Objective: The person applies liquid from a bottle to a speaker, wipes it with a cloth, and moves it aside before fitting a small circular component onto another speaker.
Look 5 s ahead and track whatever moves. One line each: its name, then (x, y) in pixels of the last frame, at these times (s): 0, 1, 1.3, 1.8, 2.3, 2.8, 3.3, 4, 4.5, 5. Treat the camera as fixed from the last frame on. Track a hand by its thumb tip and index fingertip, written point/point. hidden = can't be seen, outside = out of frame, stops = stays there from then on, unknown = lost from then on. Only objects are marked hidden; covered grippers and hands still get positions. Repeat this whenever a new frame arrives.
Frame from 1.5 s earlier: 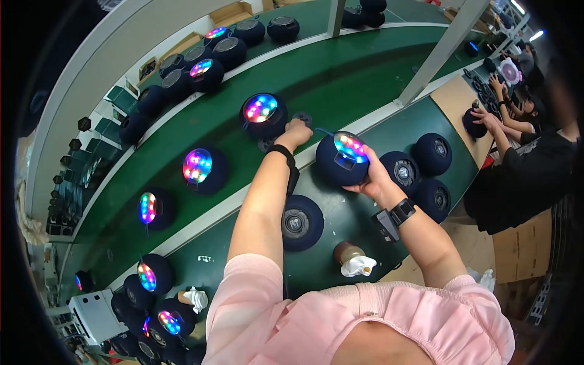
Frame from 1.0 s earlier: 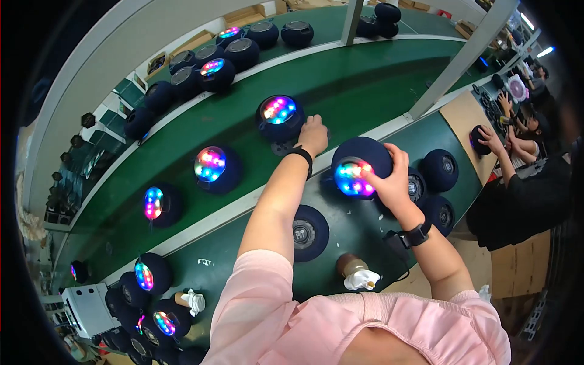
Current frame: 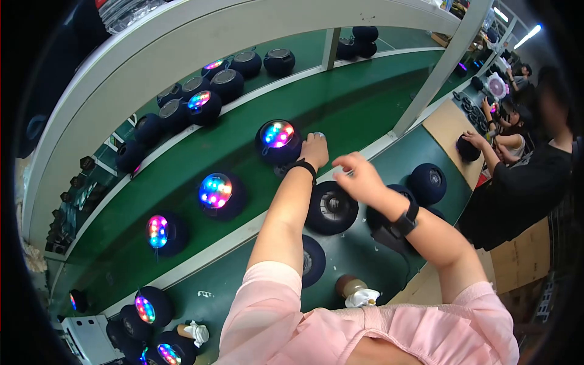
navy round LED speaker: (278, 142) (278, 142) (278, 142) (309, 120) (356, 87) (361, 144) (363, 166) stops
navy round LED speaker: (222, 195) (222, 195) (222, 195) (222, 195) (222, 195) (222, 195) (222, 195) (249, 169) (251, 232) (264, 232)
small black round disc: (319, 137) (335, 123) (343, 113) (360, 124) stops
small black round disc: (281, 171) (281, 171) (281, 171) (281, 171) (299, 146) (301, 148) (314, 162) stops
left hand: (318, 152)/(320, 142) (287, 128)/(287, 124) (291, 172)/(292, 163) (301, 182)/(301, 166) (294, 159)/(296, 158) (295, 157)/(296, 153) (306, 149)/(300, 146) (236, 166)/(245, 161) (233, 202)/(251, 199) (245, 224)/(238, 222)
right hand: (336, 176)/(336, 166) (334, 122)/(336, 117) (338, 114)/(345, 111) (315, 107)/(311, 120) (370, 87)/(360, 92) (361, 157)/(370, 124) (361, 187)/(355, 176) (273, 145)/(272, 152) (272, 231)/(248, 204) (272, 202)/(272, 192)

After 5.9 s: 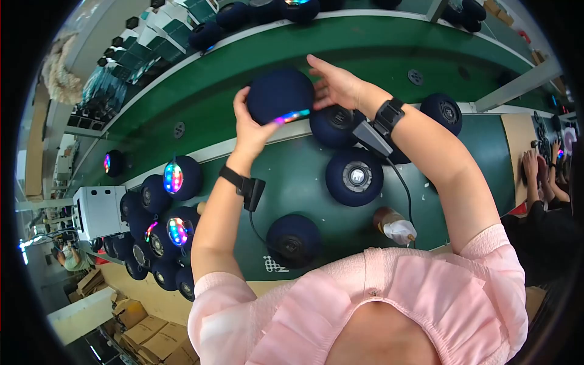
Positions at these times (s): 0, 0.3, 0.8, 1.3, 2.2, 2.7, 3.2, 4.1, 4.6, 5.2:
navy round LED speaker: (280, 97) (272, 118) (279, 138) (281, 137) (281, 147) (285, 148) stops
cardboard tube with white cloth: (202, 208) (202, 208) (202, 208) (202, 208) (202, 208) (202, 208) (202, 208) (215, 213) (343, 225) (459, 104)
small black round disc: hidden (248, 108) (259, 120) (330, 45) (343, 66) (369, 73) stops
left hand: (284, 117)/(250, 87) (265, 122)/(243, 114) (267, 141)/(254, 136) (265, 137)/(251, 127) (269, 156)/(252, 149) (267, 157)/(256, 150) unknown
right hand: (308, 59)/(311, 76) (284, 117)/(289, 89) (262, 117)/(263, 109) (335, 47)/(335, 43) (345, 71)/(341, 66) (358, 38)/(354, 37) unknown

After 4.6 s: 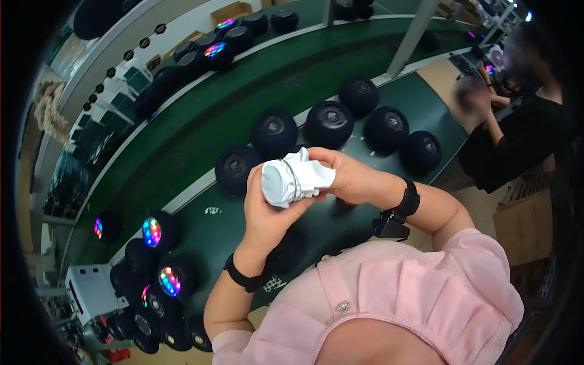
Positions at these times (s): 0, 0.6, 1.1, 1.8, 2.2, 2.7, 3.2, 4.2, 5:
cardboard tube with white cloth: (292, 179) (361, 73) (357, 77) (357, 79) (357, 53) (329, 100) (325, 108) (323, 107) (259, 119)
left hand: (310, 205)/(281, 164) (259, 208)/(253, 195) (243, 214)/(240, 207) (250, 218)/(247, 211) (246, 224)/(242, 216) (240, 235)/(236, 229) (246, 230)/(244, 225) (240, 236)/(236, 230) (236, 240)/(234, 235)
right hand: (310, 175)/(295, 154) (366, 77)/(369, 69) (364, 83)/(369, 74) (368, 82)/(370, 77) (363, 59)/(371, 52) (342, 101)/(341, 91) (336, 109)/(334, 102) (326, 104)/(331, 93) (264, 120)/(268, 109)

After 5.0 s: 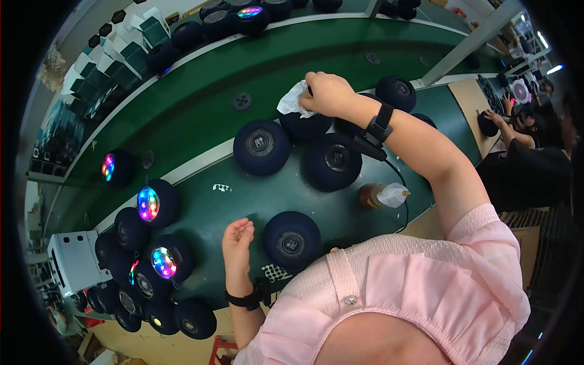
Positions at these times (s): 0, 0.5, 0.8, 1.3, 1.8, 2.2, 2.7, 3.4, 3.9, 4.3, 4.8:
navy round LED speaker: (291, 239) (291, 239) (291, 239) (291, 239) (291, 239) (291, 239) (291, 239) (291, 239) (291, 239) (291, 239) (322, 222)
cardboard tube with white cloth: (300, 98) (298, 99) (297, 103) (247, 111) (241, 143) (242, 144) (257, 232) (209, 237) stops
amber squeeze bottle with white wrap: (381, 195) (381, 195) (381, 195) (381, 195) (381, 195) (381, 195) (381, 195) (381, 195) (380, 196) (395, 194) (442, 171)
left hand: (250, 227)/(246, 220) (249, 225)/(246, 219) (249, 222)/(247, 215) (241, 204)/(237, 198) (247, 191)/(242, 183) (245, 190)/(240, 183) (300, 250)/(257, 230) (218, 237)/(198, 232) (288, 274)/(271, 261) (297, 268)/(259, 257) (328, 245)/(292, 228)
right hand: (307, 100)/(313, 89) (306, 97)/(310, 88) (305, 102)/(310, 91) (261, 110)/(267, 92) (249, 142)/(250, 126) (249, 140)/(250, 124) (281, 242)/(272, 199) (439, 184)/(430, 186) (392, 182)/(364, 195) (402, 180)/(384, 184) (454, 159)/(431, 154)

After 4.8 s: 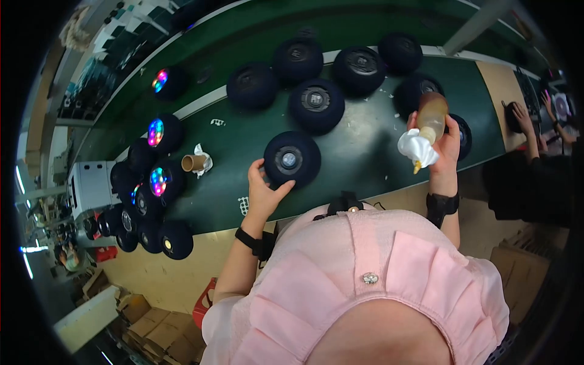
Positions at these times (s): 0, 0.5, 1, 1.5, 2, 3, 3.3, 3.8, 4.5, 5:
navy round LED speaker: (168, 83) (168, 83) (168, 83) (168, 83) (168, 83) (193, 68) (201, 62) (208, 119) (229, 139) (229, 139)
navy round LED speaker: (292, 160) (347, 156) (350, 154) (349, 157) (343, 168) (365, 156) stops
cardboard tube with white cloth: (196, 162) (196, 162) (196, 162) (196, 162) (196, 162) (196, 162) (196, 162) (196, 162) (192, 159) (190, 142)
amber squeeze bottle with white wrap: (427, 126) (430, 138) (418, 159) (434, 172) (425, 166) (415, 157) (411, 159) (411, 157) (417, 162) (421, 169)
left hand: (291, 183)/(261, 160) (341, 156)/(343, 139) (290, 149)/(298, 168) (349, 144)/(359, 132) (345, 148)/(353, 143) (174, 66)/(178, 70) (196, 60)/(191, 69) (218, 128)/(202, 111) (197, 155)/(184, 152) (200, 140)/(186, 131)
right hand: (447, 117)/(420, 108) (456, 138)/(437, 120) (439, 157)/(427, 142) (453, 173)/(443, 157) (449, 161)/(429, 146) (435, 152)/(417, 139) (433, 153)/(416, 141) (431, 149)/(413, 137) (435, 153)/(417, 141) (439, 159)/(420, 146)

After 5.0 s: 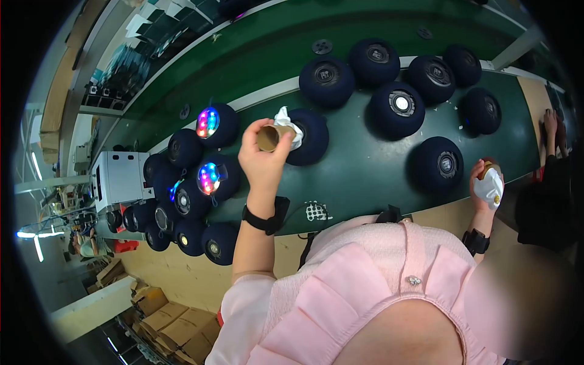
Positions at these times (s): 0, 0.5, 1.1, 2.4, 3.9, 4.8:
cardboard tube with white cloth: (276, 135) (291, 124) (275, 120) (289, 171) (305, 166) (305, 166)
amber squeeze bottle with white wrap: (489, 182) (487, 185) (489, 186) (489, 187) (495, 151) (498, 134)
left hand: (287, 134)/(267, 122) (298, 122)/(281, 111) (275, 121)/(257, 114) (285, 157)/(272, 149) (444, 141)/(448, 132) (445, 141)/(449, 131)
right hand: (500, 173)/(485, 159) (499, 176)/(483, 163) (502, 177)/(487, 163) (509, 186)/(497, 173) (515, 151)/(512, 147) (501, 125)/(517, 126)

